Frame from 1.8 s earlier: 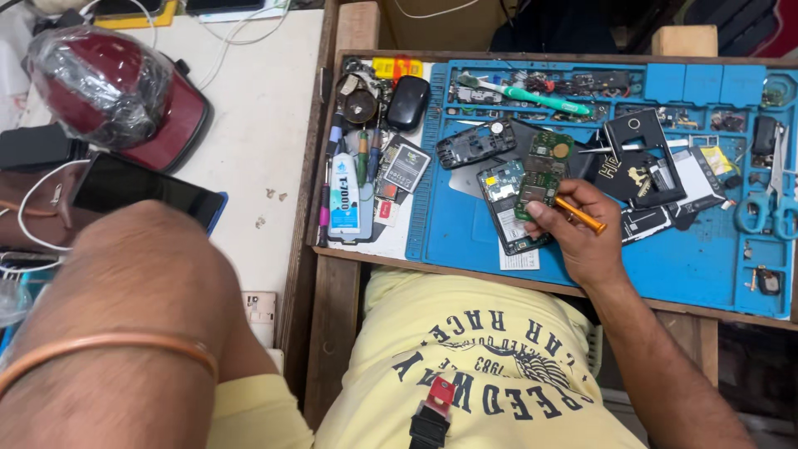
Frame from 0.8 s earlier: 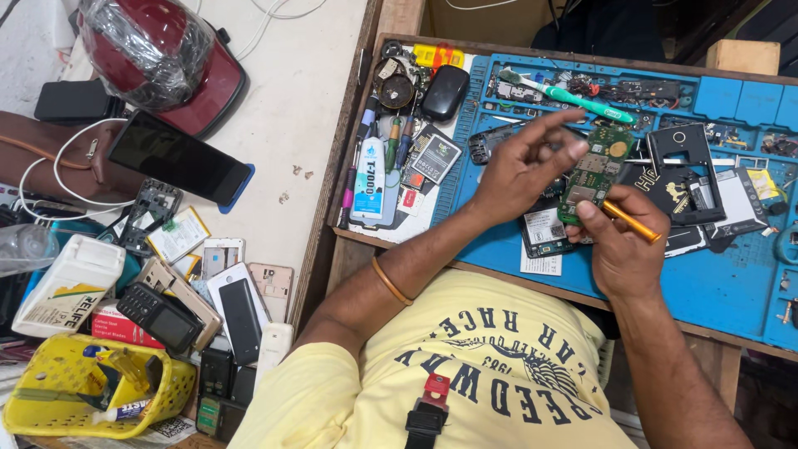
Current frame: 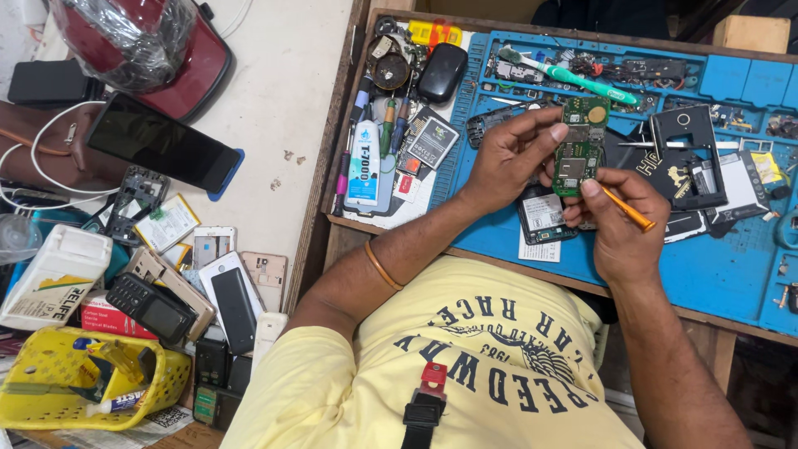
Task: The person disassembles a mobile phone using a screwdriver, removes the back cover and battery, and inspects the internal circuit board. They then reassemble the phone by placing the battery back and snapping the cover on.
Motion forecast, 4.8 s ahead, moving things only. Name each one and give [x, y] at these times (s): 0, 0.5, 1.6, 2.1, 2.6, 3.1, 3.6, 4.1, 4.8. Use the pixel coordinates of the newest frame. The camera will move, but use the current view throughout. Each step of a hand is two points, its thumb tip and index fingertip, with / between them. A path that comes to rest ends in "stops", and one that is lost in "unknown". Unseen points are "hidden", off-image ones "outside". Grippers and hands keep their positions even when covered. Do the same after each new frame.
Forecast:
green phone circuit board: [579, 148] [580, 145] [568, 132] [563, 136] [573, 142] [572, 141] [572, 146] [577, 152] [585, 160]
orange precision screwdriver: [622, 205] [631, 202] [641, 208] [649, 209] [624, 212] [631, 218] [630, 211] stops
left hand: [556, 135]/[567, 113] [561, 139]/[567, 108] [563, 149]/[547, 106] [556, 146]/[544, 96] [565, 153]/[555, 94] [565, 147]/[558, 92] [566, 147]/[569, 108] [573, 153]/[581, 133] [581, 162]/[589, 136]
right hand: [590, 182]/[585, 174] [601, 179]/[589, 170] [628, 188]/[619, 181] [635, 194]/[630, 181] [600, 197]/[603, 180] [604, 195]/[600, 183] [614, 197]/[619, 177] stops

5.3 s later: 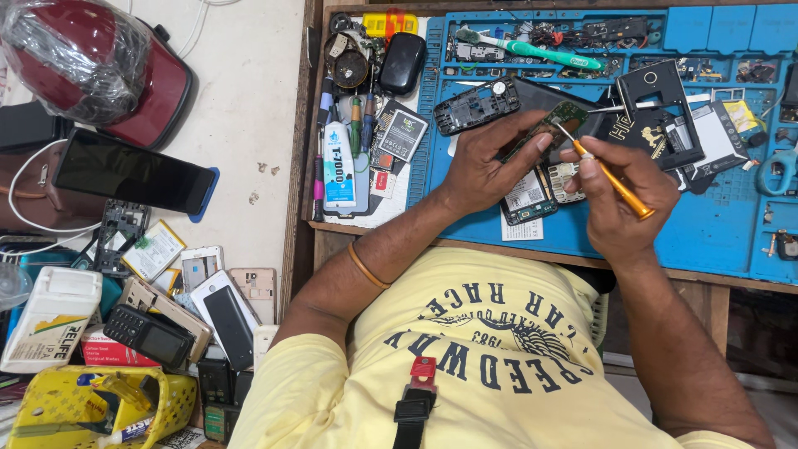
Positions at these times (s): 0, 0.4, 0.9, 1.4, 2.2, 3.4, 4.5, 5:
green phone circuit board: [545, 135] [549, 138] [517, 108] [505, 94] [520, 94] [526, 102] [538, 125] [545, 129]
orange precision screwdriver: [607, 173] [622, 157] [630, 152] [605, 162] [570, 175] [591, 171] [607, 168] [611, 169]
left hand: [544, 143]/[548, 113] [537, 139]/[548, 112] [510, 104]/[510, 79] [504, 97]/[491, 65] [512, 112]/[493, 57] [523, 120]/[505, 62] [536, 138]/[532, 83] [539, 143]/[536, 86]
right hand: [588, 160]/[587, 145] [611, 148]/[595, 141] [616, 141]/[605, 135] [586, 153]/[581, 140] [552, 166]/[552, 148] [572, 159]/[573, 142] [585, 157]/[585, 143] [590, 155]/[588, 145]

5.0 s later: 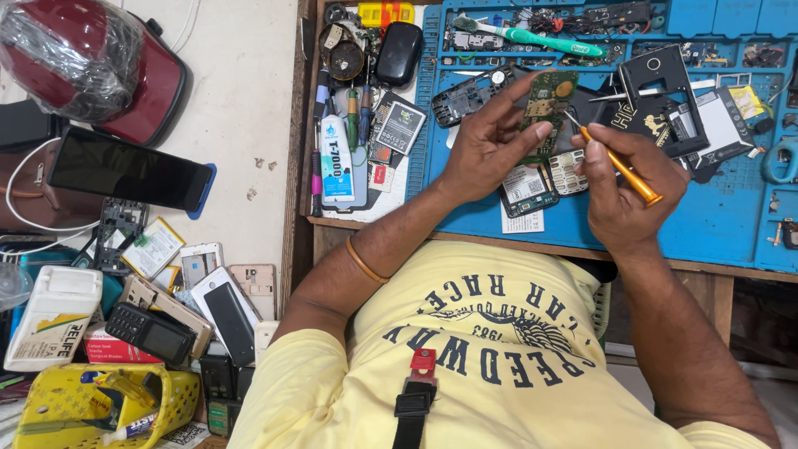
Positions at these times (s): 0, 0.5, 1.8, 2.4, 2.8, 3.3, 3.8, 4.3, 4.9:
green phone circuit board: [546, 117] [548, 120] [540, 126] [541, 130] [546, 131] [558, 141] [557, 151] [551, 132] [554, 131]
orange precision screwdriver: [615, 158] [620, 146] [607, 164] [645, 135] [636, 143] [622, 164] [623, 165] [611, 162] [611, 161]
left hand: [540, 132]/[537, 72] [539, 135]/[540, 76] [540, 137]/[536, 77] [540, 140]/[542, 84] [543, 142]/[549, 91] [552, 159]/[561, 136] [545, 142]/[565, 123] [535, 122]/[550, 86] [539, 126]/[552, 94]
right hand: [593, 143]/[591, 133] [611, 136]/[596, 130] [578, 150]/[584, 131] [628, 127]/[621, 118] [615, 130]/[616, 118] [587, 137]/[580, 133] [591, 134]/[579, 135] [581, 138]/[577, 133] [582, 138]/[579, 131]

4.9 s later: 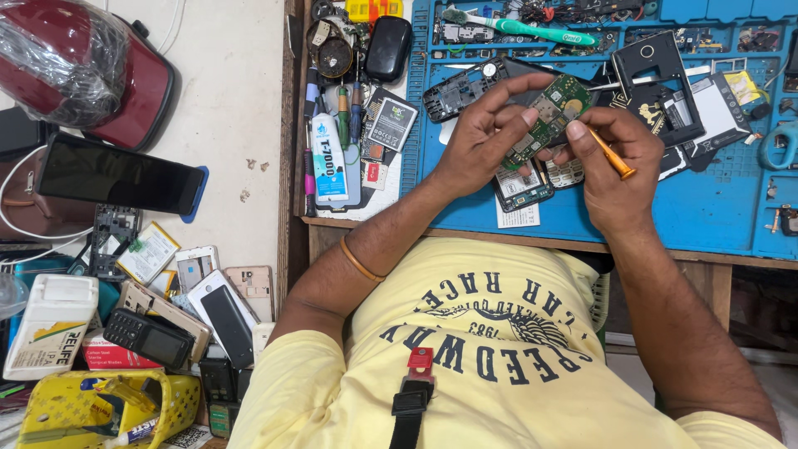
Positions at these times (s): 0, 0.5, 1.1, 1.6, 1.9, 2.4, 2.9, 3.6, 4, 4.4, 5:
green phone circuit board: [546, 121] [540, 103] [548, 109] [550, 111] [553, 113] [559, 123] [557, 135] [556, 143] [540, 109] [539, 122] [557, 143]
orange precision screwdriver: [605, 150] [635, 143] [607, 142] [608, 145] [604, 146] [629, 127] [636, 125] [638, 127] [669, 105] [597, 143] [604, 129]
left hand: [531, 116]/[544, 83] [524, 110]/[532, 66] [535, 122]/[545, 79] [535, 124]/[546, 84] [537, 125]/[547, 85] [545, 136]/[561, 99] [545, 142]/[564, 108] [541, 141]/[564, 115] [525, 100]/[545, 82] [528, 108]/[549, 102] [547, 137]/[554, 120]
right hand: [575, 127]/[572, 120] [630, 123]/[611, 118] [587, 130]/[588, 122] [585, 134]/[586, 125] [580, 135]/[584, 124] [614, 118]/[602, 121] [620, 114]/[630, 122] [629, 110]/[630, 129] [666, 101]/[642, 102] [568, 133]/[567, 119] [586, 121]/[582, 124]

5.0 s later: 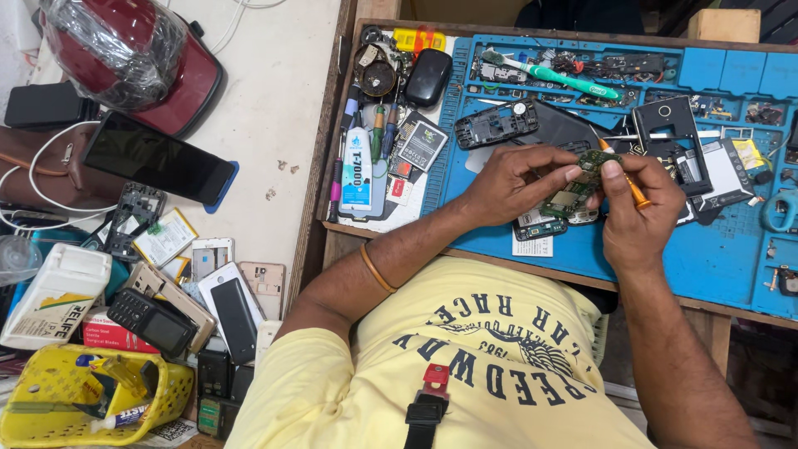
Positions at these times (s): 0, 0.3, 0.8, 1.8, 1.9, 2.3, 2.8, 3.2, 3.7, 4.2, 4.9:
green phone circuit board: [580, 183] [582, 182] [570, 157] [581, 156] [581, 157] [578, 158] [575, 162] [579, 164] [572, 154] [590, 142] [585, 135]
orange precision screwdriver: [625, 176] [624, 176] [608, 195] [617, 195] [617, 196] [613, 197] [613, 197] [625, 200] [622, 202] [628, 201] [621, 198]
left hand: [572, 176]/[580, 163] [568, 171]/[578, 158] [550, 144]/[560, 140] [562, 152]/[568, 149] [566, 156]/[567, 151] [565, 156]/[554, 165] [568, 160]/[554, 173] [571, 164]/[552, 178] [559, 152]/[547, 172] [566, 163]/[576, 151] [564, 157]/[571, 141]
right hand: [609, 167]/[604, 170] [606, 167]/[601, 166] [581, 178]/[573, 180] [589, 175]/[582, 183] [588, 176]/[581, 183] [583, 179]/[577, 182] [585, 180]/[578, 184] [600, 174]/[589, 185] [597, 178]/[583, 190] [604, 174]/[588, 186] [596, 176]/[585, 184]

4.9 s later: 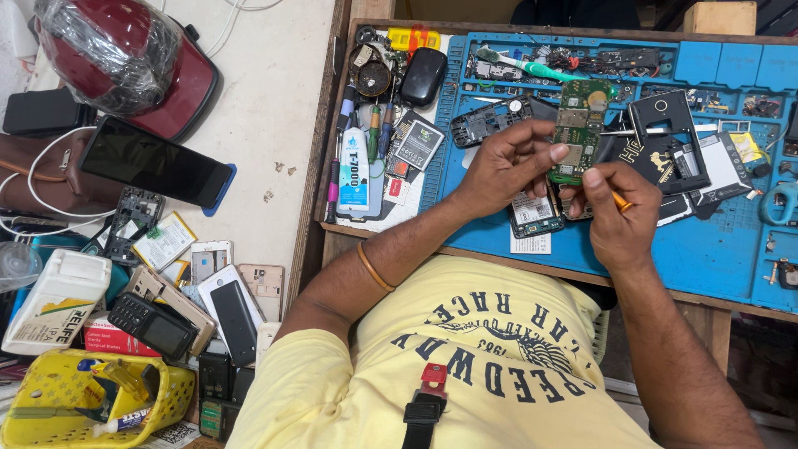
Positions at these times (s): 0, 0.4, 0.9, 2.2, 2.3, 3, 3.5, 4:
orange precision screwdriver: [615, 196] [616, 196] [618, 197] [611, 169] stops
left hand: [557, 156]/[564, 140] [564, 175]/[570, 135] [565, 176]/[572, 138] [555, 165]/[567, 132] stops
right hand: [589, 174]/[578, 183] [587, 173]/[579, 185] [593, 171]/[578, 185] [574, 177]/[585, 171] stops

